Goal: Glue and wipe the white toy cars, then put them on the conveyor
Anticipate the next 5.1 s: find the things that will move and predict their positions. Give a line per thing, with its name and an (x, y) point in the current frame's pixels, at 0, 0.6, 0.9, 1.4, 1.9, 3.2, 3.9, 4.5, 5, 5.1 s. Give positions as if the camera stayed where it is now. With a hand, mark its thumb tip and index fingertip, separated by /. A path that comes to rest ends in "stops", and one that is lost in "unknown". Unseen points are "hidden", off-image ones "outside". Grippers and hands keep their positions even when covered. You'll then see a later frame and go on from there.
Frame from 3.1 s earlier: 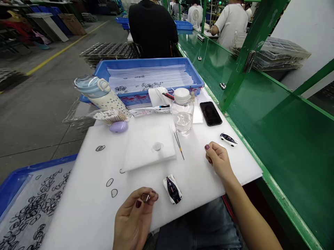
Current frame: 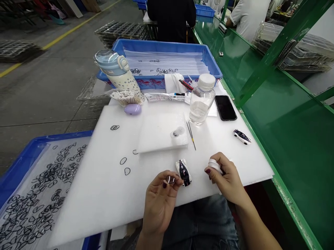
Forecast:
white wiping cloth: (214, 166) (212, 167) (212, 167) (180, 175) (180, 180) (198, 169) (194, 167) stops
small black-rimmed oval window piece: (170, 180) (170, 180) (169, 180) (166, 184) (169, 186) (181, 176) (181, 173) (181, 173) hidden hidden
left hand: (168, 179)/(172, 176) (167, 180)/(172, 177) (167, 180)/(171, 177) (166, 184)/(170, 178) (171, 187)/(172, 182) (179, 178)/(180, 168) (179, 178)/(180, 168) (180, 177)/(180, 168) (177, 176)/(181, 168) (178, 176)/(181, 168)
right hand: (204, 167)/(208, 170) (201, 168)/(207, 172) (201, 167)/(206, 172) (183, 178)/(175, 180) (181, 188)/(171, 186) (189, 170)/(188, 171) (185, 171)/(189, 174) (180, 174)/(189, 175) stops

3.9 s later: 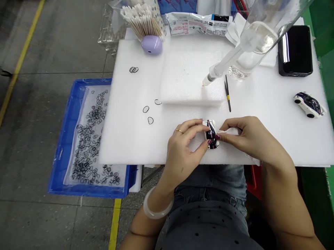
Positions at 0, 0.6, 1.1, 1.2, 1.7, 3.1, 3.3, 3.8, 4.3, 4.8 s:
white and black toy car: (211, 134) (211, 134) (210, 134) (210, 134) (210, 134) (211, 140) (215, 141) stops
white wiping cloth: (225, 132) (230, 130) (229, 131) (229, 130) (229, 131) (223, 137) (257, 113) stops
left hand: (207, 139)/(210, 130) (208, 139)/(210, 129) (205, 137)/(211, 129) (205, 137)/(211, 129) (205, 136)/(210, 130) (212, 143)/(215, 133) (211, 141)/(216, 132) (212, 139)/(217, 131) (213, 143)/(216, 135) (214, 142)/(215, 136)
right hand: (214, 134)/(219, 138) (210, 135)/(218, 139) (213, 135)/(216, 138) (213, 136)/(216, 139) (216, 134)/(217, 137) (228, 140)/(221, 135) (243, 127)/(244, 116) (222, 144)/(221, 140) (232, 150)/(230, 143) (229, 150)/(225, 143)

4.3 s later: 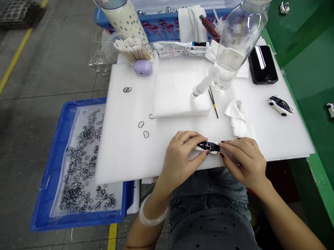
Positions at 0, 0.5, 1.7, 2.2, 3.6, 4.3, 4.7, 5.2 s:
white and black toy car: (209, 147) (207, 147) (207, 147) outside outside stops
white and black toy car: (330, 111) (330, 111) (330, 111) (330, 111) (215, 154) (203, 144) stops
clear glue syringe: (205, 83) (205, 83) (205, 83) (205, 83) (221, 89) (254, 128) (252, 130) (256, 132)
left hand: (206, 149)/(208, 140) (207, 147)/(207, 142) (202, 148)/(209, 139) (195, 146)/(199, 138) (207, 156)/(206, 141) (208, 149)/(204, 137) stops
right hand: (224, 152)/(220, 146) (221, 153)/(216, 147) (216, 153)/(211, 145) (314, 122)/(333, 110) (204, 98)/(198, 104) (256, 121)/(243, 146) (235, 120)/(240, 148) (248, 120)/(240, 148)

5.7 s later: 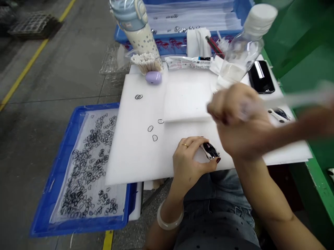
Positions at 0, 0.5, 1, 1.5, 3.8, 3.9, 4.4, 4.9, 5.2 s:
white and black toy car: (210, 151) (206, 145) stops
white wiping cloth: (247, 128) (243, 133) (236, 162) (226, 176) outside outside outside (320, 16) outside
clear glue syringe: (227, 113) (204, 96) stops
clear bottle with white cap: (243, 52) (243, 52) (243, 52) (243, 52) outside outside (302, 24) (250, 58) (250, 58)
small black-rimmed oval window piece: (155, 138) (155, 138) (155, 138) (155, 138) hidden hidden (170, 149) (179, 151) (192, 158)
left hand: (213, 156)/(208, 143) (208, 153)/(209, 139) (229, 139)/(226, 155) (222, 140)/(229, 161) (148, 143)/(158, 138) (147, 145)/(158, 137) (158, 149)/(173, 146) (177, 155)/(178, 150) (191, 156)/(188, 154)

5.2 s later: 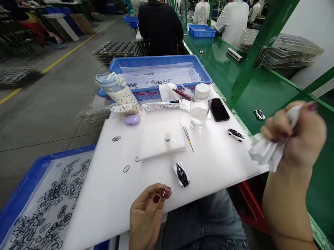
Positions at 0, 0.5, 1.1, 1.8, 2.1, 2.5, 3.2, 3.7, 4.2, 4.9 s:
white and black toy car: (181, 174) (181, 174) (181, 174) (177, 174) (177, 174) (178, 178) (175, 178) (275, 151) (301, 181) (301, 181)
white and black toy car: (259, 115) (259, 115) (259, 115) (259, 115) (259, 115) (259, 115) (259, 115) (259, 115) (282, 138) (180, 185)
white wiping cloth: (271, 146) (195, 178) (198, 168) (194, 171) (193, 171) (195, 176) (209, 154) (224, 153) stops
small black-rimmed oval window piece: (163, 193) (158, 194) (171, 190) (173, 177) (174, 176) hidden hidden hidden hidden hidden
left hand: (160, 192)/(160, 189) (167, 194)/(171, 187) (177, 188)/(175, 183) (178, 179)/(177, 172) (176, 179)/(177, 170) (181, 177)/(182, 169) (181, 180)/(180, 167) (172, 176)/(173, 167) (173, 176)/(174, 168) (177, 198)/(175, 182)
right hand: (298, 102)/(285, 121) (185, 183)/(186, 183) (197, 170)/(193, 172) (186, 172)/(185, 174) (186, 172)/(186, 173) (197, 180)/(189, 177) (200, 167)/(196, 157) (272, 153)/(277, 143) (281, 140)/(288, 135) (172, 153)/(173, 141)

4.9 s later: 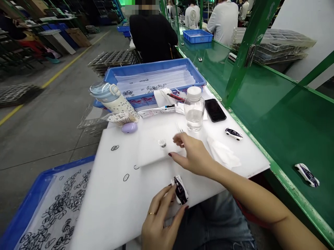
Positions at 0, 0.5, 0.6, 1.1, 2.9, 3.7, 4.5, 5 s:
white and black toy car: (180, 190) (181, 185) (181, 183) (179, 181) (180, 182) (178, 179) stops
white wiping cloth: (223, 151) (223, 151) (223, 151) (223, 151) (223, 151) (221, 151) (230, 161) (254, 151)
clear glue syringe: (162, 143) (173, 146) (175, 156) (189, 165) hidden (160, 141) stops
left hand: (178, 202)/(175, 187) (184, 188)/(178, 177) (185, 186)/(178, 176) (184, 183)/(176, 175) (186, 184)/(177, 178) (127, 186)/(130, 179) (125, 178)/(128, 180) (125, 179)/(129, 182)
right hand: (170, 158)/(170, 146) (166, 156)/(163, 157) (171, 163)/(170, 163) (196, 158)/(191, 178) unknown

